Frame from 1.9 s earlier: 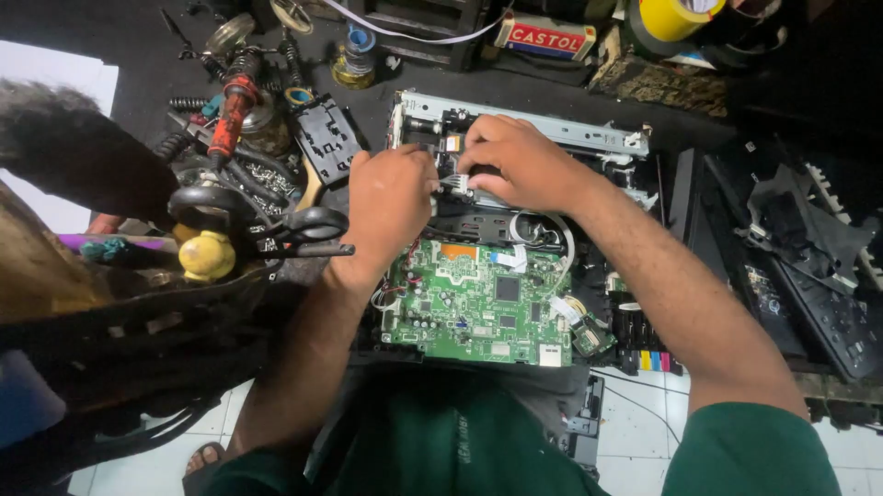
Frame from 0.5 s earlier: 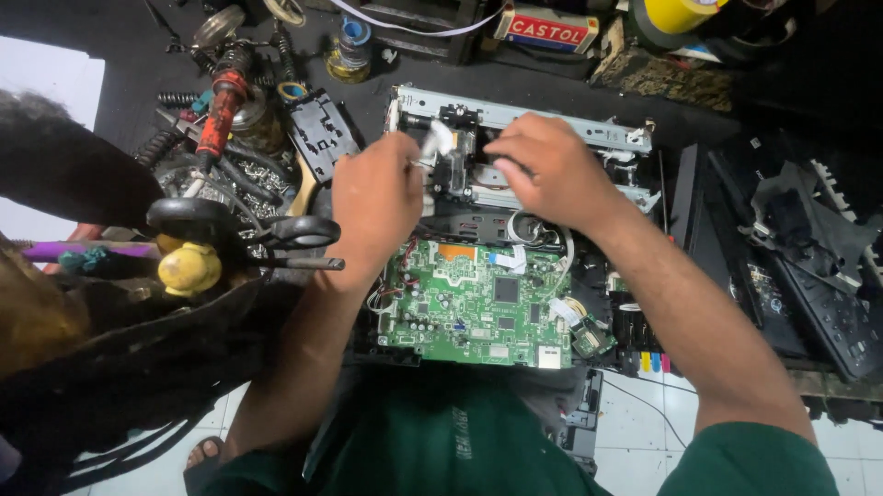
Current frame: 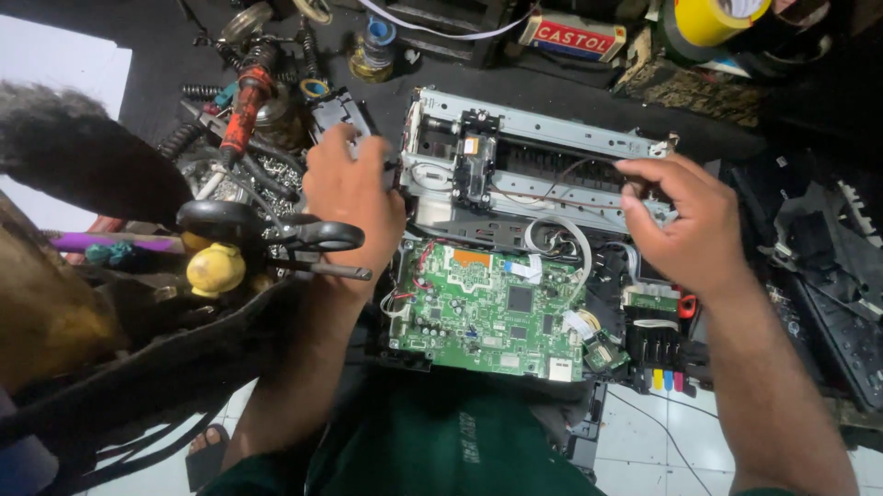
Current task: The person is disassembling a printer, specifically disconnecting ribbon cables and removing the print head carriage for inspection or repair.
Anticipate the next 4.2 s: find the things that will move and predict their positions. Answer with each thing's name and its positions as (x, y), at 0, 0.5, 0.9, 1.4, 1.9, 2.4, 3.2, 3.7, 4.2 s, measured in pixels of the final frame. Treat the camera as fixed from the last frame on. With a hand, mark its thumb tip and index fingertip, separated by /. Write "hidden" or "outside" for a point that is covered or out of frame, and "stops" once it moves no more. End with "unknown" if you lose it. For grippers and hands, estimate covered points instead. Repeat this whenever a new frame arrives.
black print head carriage: (473, 160) (473, 160) (473, 160) (473, 160) (476, 161) (473, 156) (435, 148) (433, 146) (443, 149)
white flat ribbon cable: (418, 229) (441, 219) stops
thin black drive belt: (566, 179) (577, 182) (598, 181) (549, 191) (511, 185) stops
left hand: (373, 192)/(379, 157) (399, 190)/(428, 200) (411, 187)/(423, 192) (402, 161)/(395, 159) (364, 181)/(379, 165) (464, 220)/(466, 200) (404, 197)/(425, 194) (428, 195)/(429, 193) (430, 218)/(428, 209)
right hand: (628, 193)/(621, 167) (656, 196)/(656, 172) (662, 189)/(654, 161) (608, 194)/(605, 159) (494, 138)/(493, 111) (489, 128)/(491, 120) (446, 119)/(460, 121) (445, 110)/(450, 112) (469, 117)/(466, 109)

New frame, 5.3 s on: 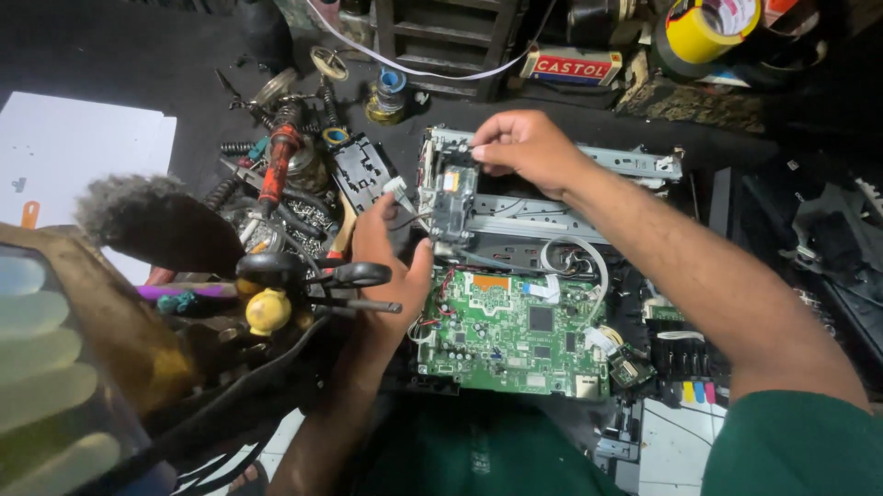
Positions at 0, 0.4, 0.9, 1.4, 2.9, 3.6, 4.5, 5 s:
black print head carriage: (454, 197) (482, 184) (593, 181) (626, 175) (710, 161) (688, 208) (641, 243) (600, 294)
thin black drive belt: (504, 211) (530, 219) (533, 204) (548, 220) (590, 268) (594, 253) (531, 274) (521, 303)
left hand: (427, 240)/(391, 192) (411, 214)/(385, 171) (498, 200)/(494, 189) (567, 211)/(534, 211) (595, 224)/(610, 206) (575, 273)/(600, 249) (573, 302)/(550, 232) (592, 338)/(567, 345)
right hand: (475, 154)/(472, 142) (516, 137)/(511, 115) (629, 118)/(641, 102) (665, 103)/(678, 87) (605, 199)/(616, 175) (649, 246)/(668, 238) (620, 277)/(638, 272) (612, 336)/(599, 308)

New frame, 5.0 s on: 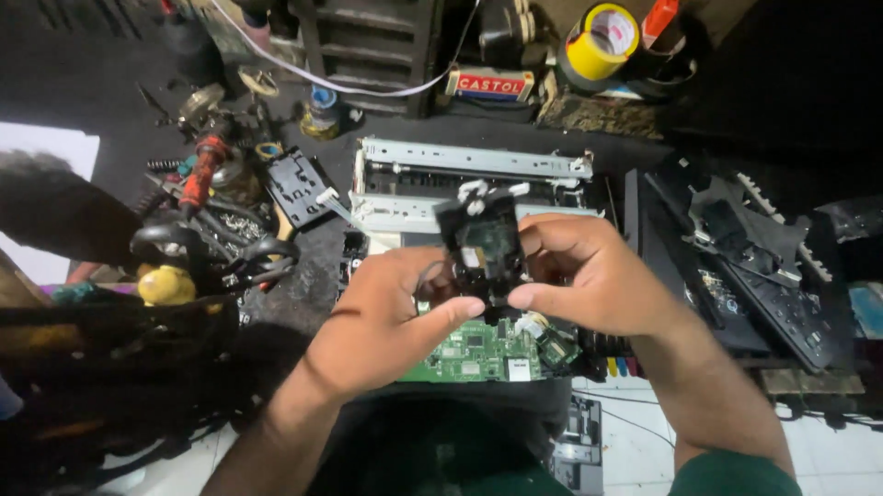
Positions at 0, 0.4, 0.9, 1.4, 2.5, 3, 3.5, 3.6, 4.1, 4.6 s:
black print head carriage: (483, 251) (480, 246) (512, 254) (535, 235) (525, 237) (499, 242) (476, 226) (475, 228) (480, 232) (486, 237)
thin black drive belt: (428, 276) (422, 268) (443, 273) (472, 276) (495, 283) (466, 279) (505, 265) (507, 267) (509, 273) (511, 284)
left hand: (484, 295)/(467, 308) (473, 290)/(433, 304) (493, 309)/(457, 306) (455, 283)/(445, 304) (526, 294)/(512, 282) (485, 298)/(471, 287) (460, 278)/(456, 295) (461, 277)/(456, 295) (462, 284)/(450, 300) (474, 289)/(460, 308)
right hand: (506, 295)/(494, 273) (519, 299)/(549, 305) (508, 293)/(503, 280) (536, 268)/(525, 255) (528, 267)/(525, 272) (500, 268)/(493, 268) (530, 270)/(512, 273) (524, 276)/(505, 277) (513, 280)/(504, 291) (508, 301)/(517, 298)

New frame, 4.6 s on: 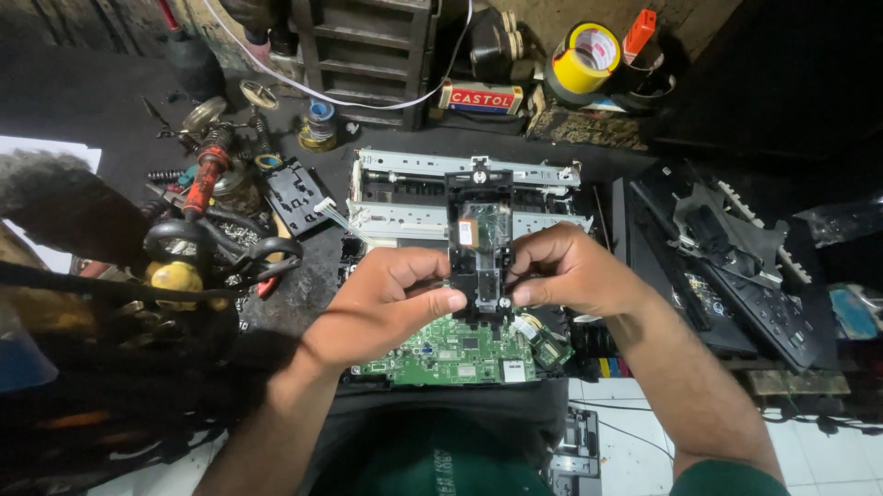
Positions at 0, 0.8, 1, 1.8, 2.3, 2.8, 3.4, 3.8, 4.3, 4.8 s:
black print head carriage: (480, 238) (475, 219) (476, 219) (477, 287) (539, 336) (512, 225) (494, 220) (482, 232) stops
thin black drive belt: (505, 282) (490, 260) (489, 258) (486, 296) (484, 324) (476, 261) (479, 258) (474, 271) stops
left hand: (470, 287)/(457, 306) (454, 253)/(458, 265) (453, 252)/(455, 258) (450, 273)/(445, 283) (484, 324)/(474, 324) (453, 245)/(460, 250) (414, 276)/(461, 256) (461, 297)/(483, 280) (455, 276)/(455, 260) (460, 268)/(469, 263)
right hand: (502, 299)/(511, 297) (492, 260)/(509, 281) (489, 263)/(503, 283) (498, 315)/(523, 313) (475, 272)/(475, 279) (503, 267)/(495, 293) (498, 269)/(506, 291) (493, 280)/(500, 305) (495, 280)/(508, 307) (498, 277)/(496, 297)

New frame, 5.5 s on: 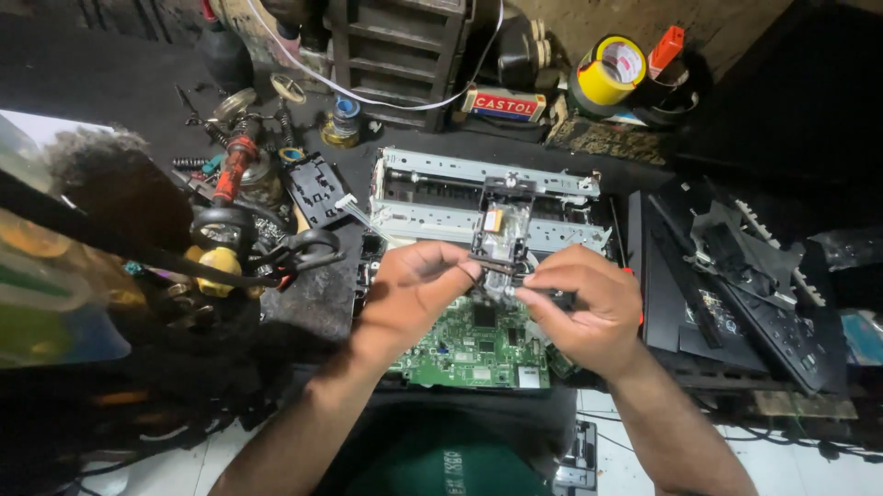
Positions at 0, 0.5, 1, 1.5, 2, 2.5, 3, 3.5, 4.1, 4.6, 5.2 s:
black print head carriage: (502, 234) (501, 264) (505, 210) (501, 209) (486, 226) (484, 231) (844, 220) (782, 218) (740, 238) (727, 235) (733, 225)
thin black drive belt: (497, 267) (484, 274) (486, 254) (486, 251) (480, 274) (481, 269) hidden hidden hidden hidden hidden
left hand: (484, 263)/(484, 268) (474, 269)/(474, 287) (462, 249)/(477, 246) (461, 250)/(462, 234) (466, 272)/(465, 254) (464, 265)/(467, 255) (464, 317)/(479, 285) (399, 314)/(423, 304) (328, 344)/(323, 335) (309, 376)/(333, 346) (330, 363)/(346, 353)
right hand: (512, 286)/(521, 284) (490, 316)/(488, 319) (546, 246)/(550, 226) (493, 270)/(503, 235) (512, 298)/(512, 274) (504, 292)/(501, 276) (849, 273)/(843, 289) (806, 243)/(803, 237) (757, 258)/(765, 248) (749, 256)/(762, 237) (775, 236)/(772, 223)

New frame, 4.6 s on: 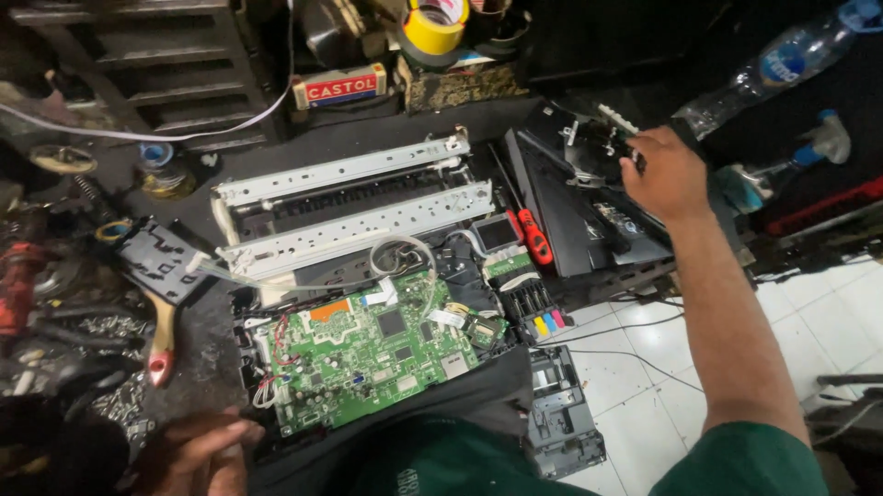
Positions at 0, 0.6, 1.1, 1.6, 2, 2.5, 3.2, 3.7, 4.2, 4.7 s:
black print head carriage: (602, 149) (603, 138) (568, 87) (517, 105) (457, 172) (416, 240) (398, 239) (375, 252) (362, 245) (370, 245)
thin black drive belt: hidden hidden hidden (469, 202) (455, 229) (432, 275) (423, 282) (426, 284) (416, 275) (414, 252)
left hand: (221, 475)/(240, 428) (236, 453)/(248, 437) outside/(253, 437) (256, 466)/(273, 431) (398, 271)/(381, 214) (405, 292)/(391, 325) (396, 289)/(408, 288) (373, 285)/(376, 305) (358, 275)/(354, 312) (355, 266)/(374, 272)
right hand: (626, 162)/(631, 140) (640, 136)/(634, 124) (605, 107)/(585, 108) (545, 129)/(540, 131) (494, 212)/(489, 214) (464, 266)/(459, 271) (458, 277)/(448, 280) (441, 280)/(433, 277) (420, 276)/(417, 285) (425, 246)/(414, 255)

